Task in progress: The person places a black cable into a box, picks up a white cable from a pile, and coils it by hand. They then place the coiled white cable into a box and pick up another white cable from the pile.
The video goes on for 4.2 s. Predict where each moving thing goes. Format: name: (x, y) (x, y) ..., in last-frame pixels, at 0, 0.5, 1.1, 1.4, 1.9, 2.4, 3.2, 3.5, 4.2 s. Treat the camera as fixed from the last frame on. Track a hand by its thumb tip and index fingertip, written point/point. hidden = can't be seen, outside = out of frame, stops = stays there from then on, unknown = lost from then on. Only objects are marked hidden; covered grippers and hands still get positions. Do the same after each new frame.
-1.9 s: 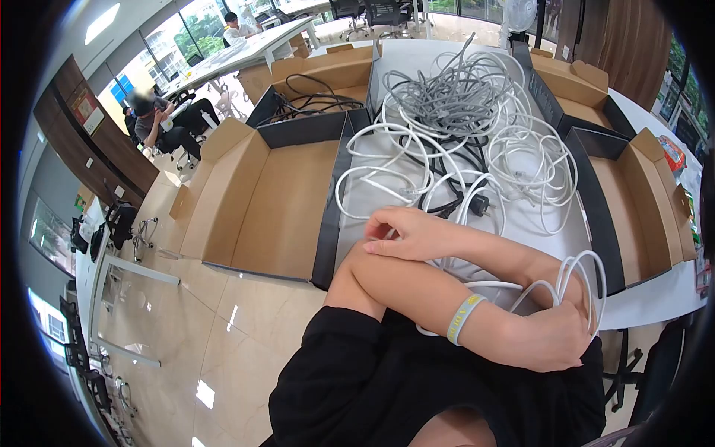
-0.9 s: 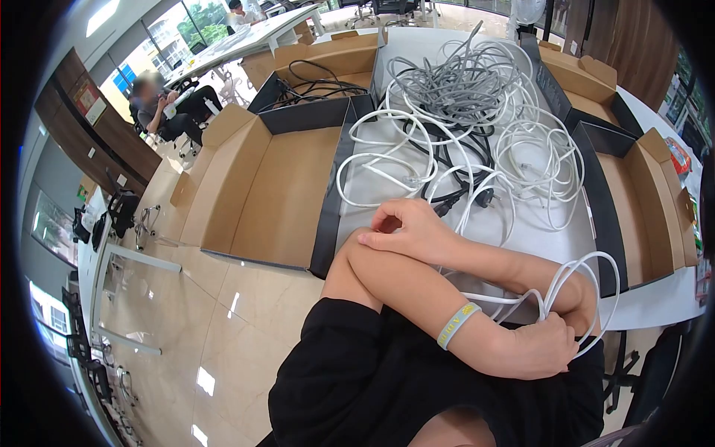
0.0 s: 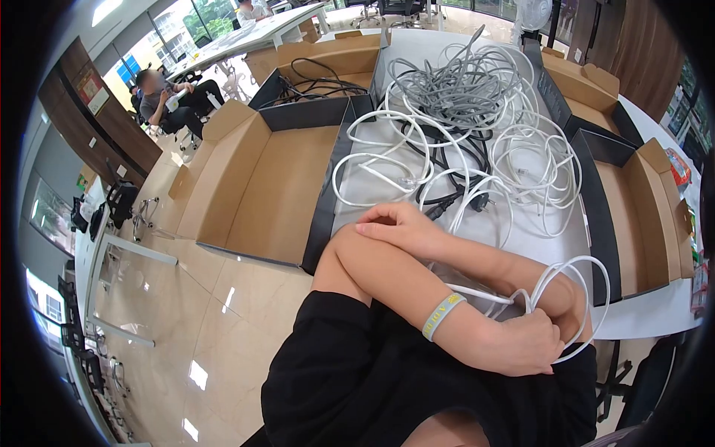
right hand: (358, 227)/(360, 229) (359, 224)/(362, 226) (358, 234)/(364, 230) (359, 230)/(366, 227) (359, 231)/(374, 235) (360, 231)/(374, 231) (359, 228)/(368, 233) (360, 232)/(378, 235) (359, 245)/(374, 238)

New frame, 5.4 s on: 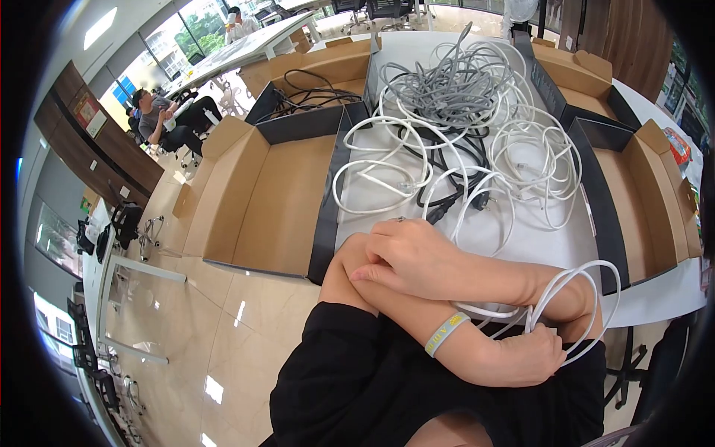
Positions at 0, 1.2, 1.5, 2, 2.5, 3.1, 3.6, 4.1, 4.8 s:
white cable: (571, 307) (571, 304) (572, 305) (570, 305) (574, 302) (596, 307) (603, 323) stops
left hand: (550, 365)/(537, 349) (550, 362)/(540, 347) (553, 365)/(547, 350) (551, 364)/(545, 347) (553, 364)/(547, 347) (550, 326)/(541, 306) (552, 316)/(541, 299) (551, 315)/(539, 296) (555, 320)/(542, 303)
right hand: (363, 277)/(379, 260) (361, 287)/(388, 270) (352, 284)/(374, 265) (353, 281)/(371, 263) (364, 283)/(393, 276) (423, 409)/(483, 371) outside/(521, 401) (419, 407)/(491, 391) unknown

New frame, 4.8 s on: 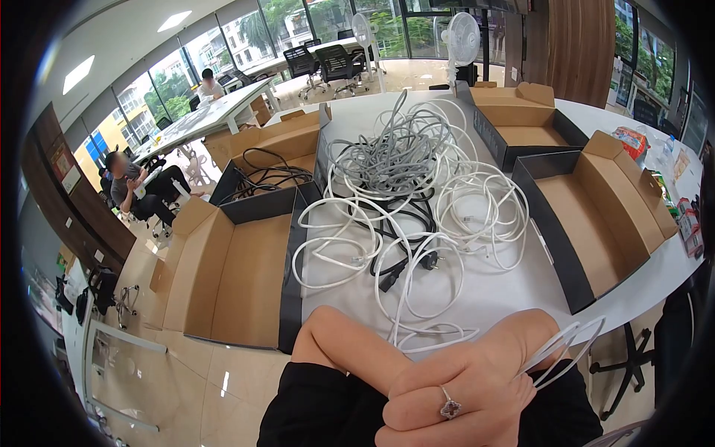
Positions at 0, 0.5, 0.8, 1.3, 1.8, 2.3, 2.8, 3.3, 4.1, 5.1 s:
white cable: (562, 349) (559, 346) (560, 353) (566, 308) (367, 104) (352, 105) (450, 96) (445, 117) (344, 110) (284, 96)
left hand: (511, 356)/(494, 345) (516, 366)/(498, 355) (521, 382)/(504, 372) (547, 377)/(529, 361) (320, 83)/(339, 113) (308, 83)/(328, 117) (420, 114)/(408, 142) (459, 148)/(454, 149) (293, 91)/(314, 110) (228, 113)/(235, 134)

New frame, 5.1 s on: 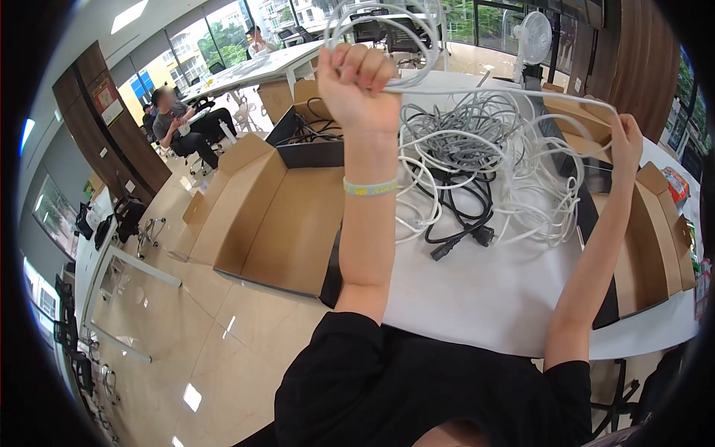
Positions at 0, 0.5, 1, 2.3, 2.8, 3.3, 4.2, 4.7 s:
white cable: (385, 45) (435, 67) (553, 113) (515, 109) (526, 109) (528, 119) (549, 159) (559, 146)
left hand: (329, 45)/(338, 66) (374, 33)/(376, 57) (522, 79)/(526, 135) (465, 37)/(486, 98) (477, 55)/(489, 94) (490, 60)/(498, 106) (533, 100)/(524, 133) (546, 142)/(541, 137)
right hand: (606, 115)/(608, 123) (645, 107)/(639, 102) (601, 101)/(593, 100) (539, 110)/(532, 87) (576, 100)/(545, 85) (550, 107)/(584, 63) (552, 113)/(571, 120) (571, 140)/(571, 123)

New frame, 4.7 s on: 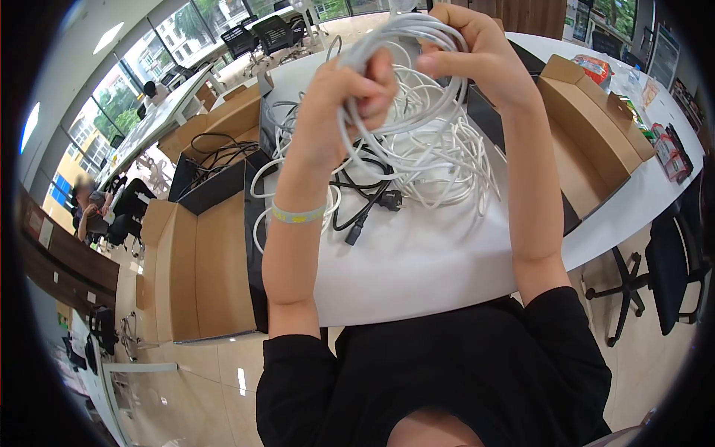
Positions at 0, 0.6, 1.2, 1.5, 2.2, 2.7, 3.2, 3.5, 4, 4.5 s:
white cable: (402, 76) (377, 89) (229, 68) (168, 95) (358, 78) (455, 147) (417, 82) (245, 59) (200, 100) (318, 78)
left hand: (374, 80)/(373, 78) (314, 47)/(330, 48) (152, 77)/(185, 54) (125, 123)/(148, 117) (269, 33)/(298, 72) (458, 130)/(416, 159) (384, 55)/(369, 103) (191, 56)/(224, 70) (164, 115)/(190, 113) (254, 46)/(274, 68)
right hand: (418, 63)/(415, 45) (413, 18)/(392, 28) (395, 129)/(400, 127) (481, 42)/(482, 41) (453, 8)/(428, 18) (418, 21)/(427, 32) (454, 8)/(465, 25) (486, 33)/(489, 49) (511, 5)/(517, 22) (383, 36)/(386, 61)

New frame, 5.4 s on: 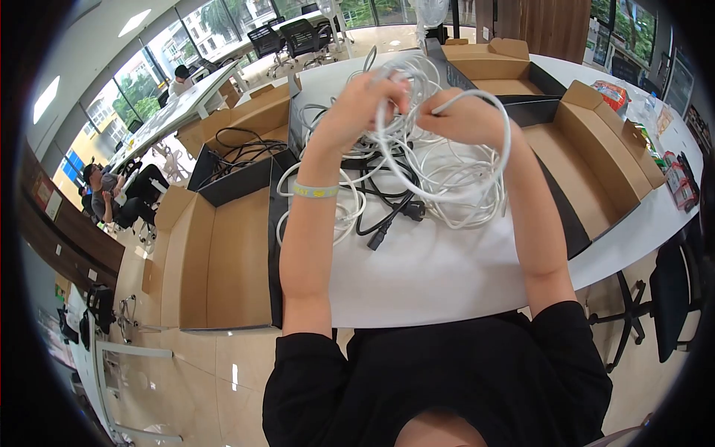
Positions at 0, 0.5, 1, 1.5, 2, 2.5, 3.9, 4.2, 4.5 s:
white cable: (419, 117) (287, 80) (387, 97) (411, 113) (356, 70) (370, 74) (443, 106) (433, 110) (432, 119)
left hand: (403, 87)/(402, 101) (233, 68)/(251, 79) (377, 68)/(368, 92) (410, 77)/(431, 88) (345, 68)/(369, 40) (311, 51)/(322, 54) (438, 90)/(433, 84) (420, 78)/(420, 100) (420, 101)/(418, 111)
right hand: (419, 122)/(434, 126) (479, 179)/(492, 158) (475, 74)/(495, 82) (422, 75)/(433, 84) (376, 121)/(366, 102) (408, 70)/(424, 57) (439, 71)/(439, 65) (430, 78)/(430, 75) (435, 86)/(436, 92)

